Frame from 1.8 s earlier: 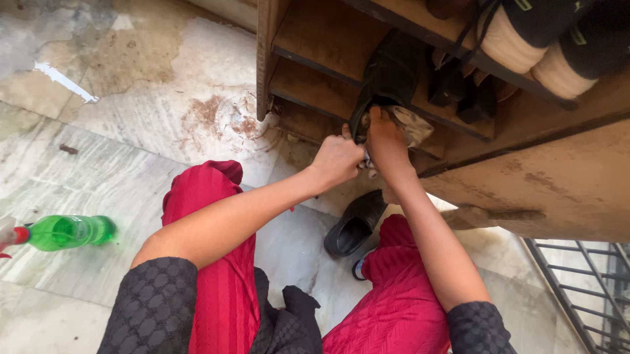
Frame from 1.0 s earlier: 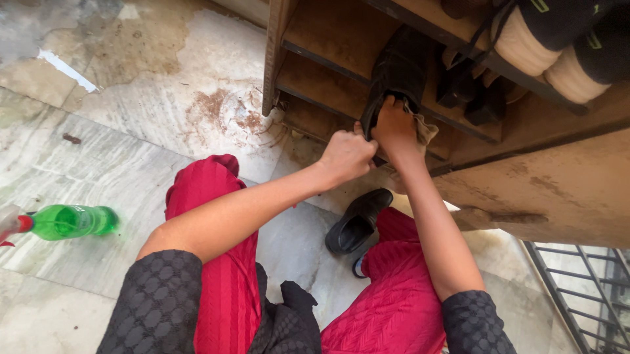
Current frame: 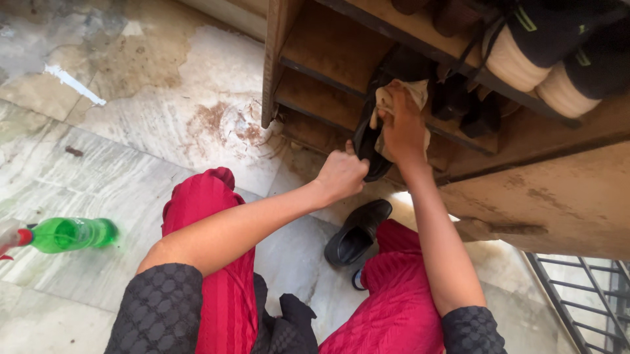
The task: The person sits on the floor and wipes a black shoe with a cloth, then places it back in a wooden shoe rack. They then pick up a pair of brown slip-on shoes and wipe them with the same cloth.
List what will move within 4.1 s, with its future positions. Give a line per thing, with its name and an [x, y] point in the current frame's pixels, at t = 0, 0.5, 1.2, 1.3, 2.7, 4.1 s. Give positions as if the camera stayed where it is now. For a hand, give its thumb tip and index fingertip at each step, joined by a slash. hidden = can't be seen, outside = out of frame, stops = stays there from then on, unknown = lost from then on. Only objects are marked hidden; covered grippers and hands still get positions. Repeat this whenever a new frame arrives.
black leather slip-on shoe: [382, 106] [380, 121] [375, 121] [373, 140] [390, 91] [394, 99]
beige cleaning cloth: [394, 106] [390, 95] [391, 113] [391, 101] [392, 133] [380, 158]
left hand: [360, 179]/[356, 166] [356, 180]/[355, 169] [355, 177]/[354, 174] [350, 178]/[350, 174] [372, 167]/[366, 156] [384, 144]/[379, 137]
right hand: [383, 107]/[390, 83] [389, 78]/[397, 53] [385, 102]/[390, 83] [373, 106]/[372, 83] [423, 121]/[417, 115] [397, 152]/[381, 137]

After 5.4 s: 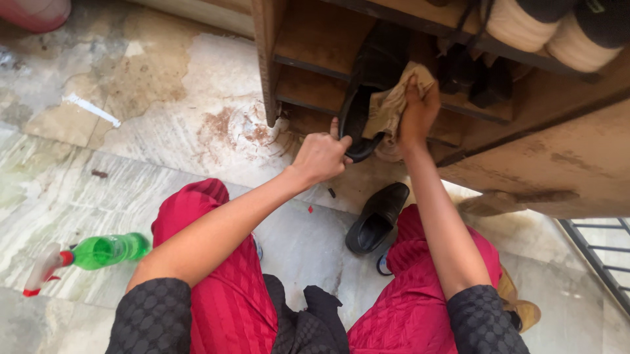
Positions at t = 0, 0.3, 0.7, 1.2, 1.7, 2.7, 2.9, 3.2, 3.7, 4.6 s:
black leather slip-on shoe: [372, 90] [364, 104] [366, 108] [363, 105] [372, 85] [394, 80] [401, 65] [410, 55] [415, 60] [407, 70]
beige cleaning cloth: [392, 106] [391, 77] [381, 70] [383, 92] [386, 149] [381, 186] [385, 172] [385, 153] [386, 133] [389, 151]
left hand: [349, 161]/[341, 149] [344, 163]/[338, 150] [341, 161]/[338, 147] [351, 153]/[340, 143] [360, 155]/[348, 144] [394, 130]/[387, 122] [403, 113]/[396, 104] [408, 97]/[405, 66] [408, 74]/[413, 58] [392, 236]/[396, 212]
right hand: [411, 78]/[417, 72] [371, 85]/[374, 65] [393, 49]/[400, 30] [390, 71]/[395, 67] [395, 126]/[399, 119] [374, 151]/[416, 128] [383, 132]/[427, 108] [396, 101]/[435, 85] [393, 93]/[438, 75] [387, 117]/[408, 106]

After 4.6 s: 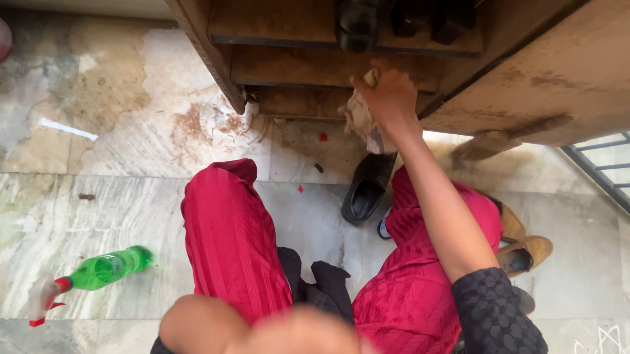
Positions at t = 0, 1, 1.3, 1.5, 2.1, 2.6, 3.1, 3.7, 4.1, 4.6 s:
black leather slip-on shoe: [368, 187] [368, 187] [368, 187] [368, 187] [368, 187] [367, 174] [361, 169] [344, 185] [340, 189] [339, 175]
beige cleaning cloth: [364, 116] [382, 195] [405, 188] [420, 189] [443, 173] [397, 203] [365, 224] [355, 233] [353, 228] [357, 219]
left hand: [351, 210]/[348, 184] [272, 317]/[267, 293] [278, 332]/[275, 309] [297, 329]/[297, 305] outside/[439, 346] [362, 194]/[355, 191] [338, 220]/[348, 208] [334, 227]/[332, 224] [328, 210]/[321, 200] [329, 200]/[319, 197]
right hand: [352, 80]/[374, 63] [373, 154]/[392, 134] [400, 151]/[418, 134] [420, 144]/[441, 133] [465, 127]/[467, 129] [393, 177]/[390, 175] [364, 192]/[373, 202] [347, 204]/[360, 209] [352, 206]/[352, 205] [352, 195]/[354, 192]

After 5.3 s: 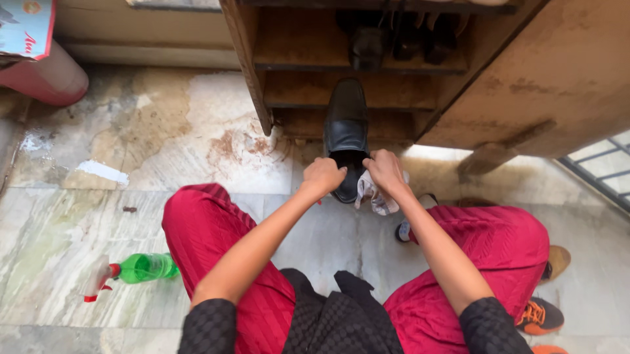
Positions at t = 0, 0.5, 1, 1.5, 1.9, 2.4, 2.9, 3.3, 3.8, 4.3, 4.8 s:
black leather slip-on shoe: [345, 138] [325, 103] [305, 98] [302, 83] [301, 82] [309, 74] [295, 77] [286, 78] [278, 86] stops
beige cleaning cloth: [377, 192] [350, 165] [323, 162] [317, 153] [311, 166] [301, 159] [324, 134] [320, 81] [307, 64] [298, 38] [306, 44]
left hand: [346, 169]/[330, 169] [319, 121]/[321, 127] [307, 111]/[311, 114] [301, 95]/[304, 98] [294, 90]/[299, 93] [307, 93]/[301, 98] [285, 80]/[282, 81] [277, 72]/[273, 74] [268, 76]/[264, 77] [263, 74]/[261, 80] [269, 83]/[262, 79]
right hand: [366, 161]/[373, 164] [344, 131]/[351, 137] [318, 128]/[325, 134] [303, 115]/[314, 121] [293, 129]/[293, 138] [292, 120]/[296, 133] [330, 93]/[327, 97] [322, 79]/[330, 67] [287, 91]/[288, 66] [285, 56]/[285, 29] [289, 62]/[293, 38]

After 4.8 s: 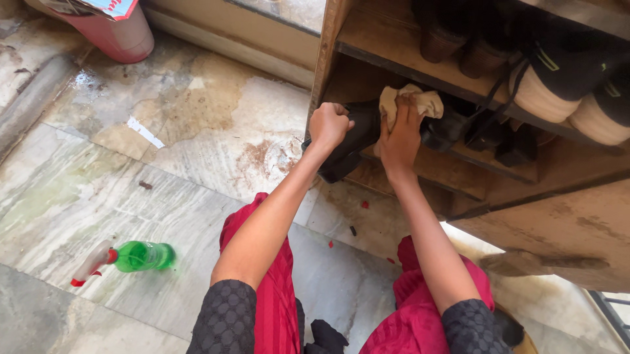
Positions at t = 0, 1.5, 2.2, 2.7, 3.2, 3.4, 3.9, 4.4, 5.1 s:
beige cleaning cloth: [409, 104] [364, 133] [388, 116] [421, 114] [402, 122] [401, 126] [425, 122] [384, 128] [431, 123]
left hand: [350, 120]/[344, 113] [338, 108]/[343, 111] [353, 110]/[340, 104] [360, 127]/[356, 114] [358, 133]/[353, 122] [356, 135]/[352, 125] [351, 137]/[350, 130] [349, 140]/[348, 134] [359, 127]/[352, 119]
right hand: [384, 113]/[399, 94] [359, 174]/[345, 153] [358, 147]/[367, 114] [408, 120]/[422, 99] [379, 141]/[389, 114] [377, 145]/[387, 119] [399, 134]/[413, 115] [362, 134]/[373, 112] [424, 119]/[440, 103]

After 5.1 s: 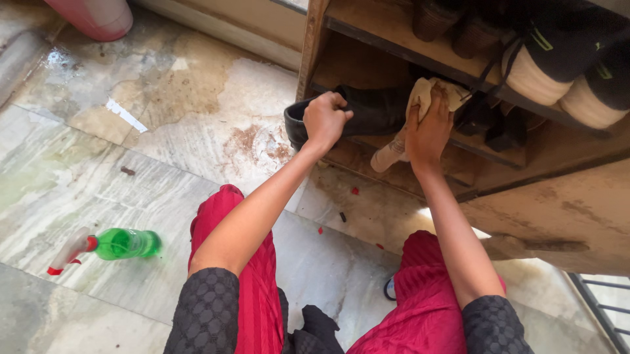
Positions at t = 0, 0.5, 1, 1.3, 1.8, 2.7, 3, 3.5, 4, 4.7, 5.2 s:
black leather slip-on shoe: [361, 111] [340, 104] [350, 112] [351, 113] [345, 112] [370, 124] [359, 124] [363, 110] [360, 124] [354, 109] [353, 116]
beige cleaning cloth: [423, 106] [362, 109] [398, 97] [396, 98] [362, 123] [404, 102] [381, 115] [354, 151] [396, 98] [348, 149] [364, 119]
left hand: [350, 112]/[343, 104] [328, 101]/[326, 101] [341, 103]/[334, 99] [341, 106]/[335, 102] [332, 106]/[331, 113] [374, 110]/[369, 110] [361, 103]/[363, 104] [355, 97]/[355, 100] [356, 97]/[355, 101] [343, 96]/[343, 99] [348, 105]/[351, 104]
right hand: [417, 102]/[433, 85] [347, 149]/[338, 119] [390, 102]/[407, 75] [384, 106]/[406, 80] [348, 153]/[358, 125] [401, 103]/[416, 79] [370, 138]/[376, 109] [350, 181]/[334, 163] [396, 126]/[391, 91] [341, 185]/[330, 173] [354, 148]/[348, 133]

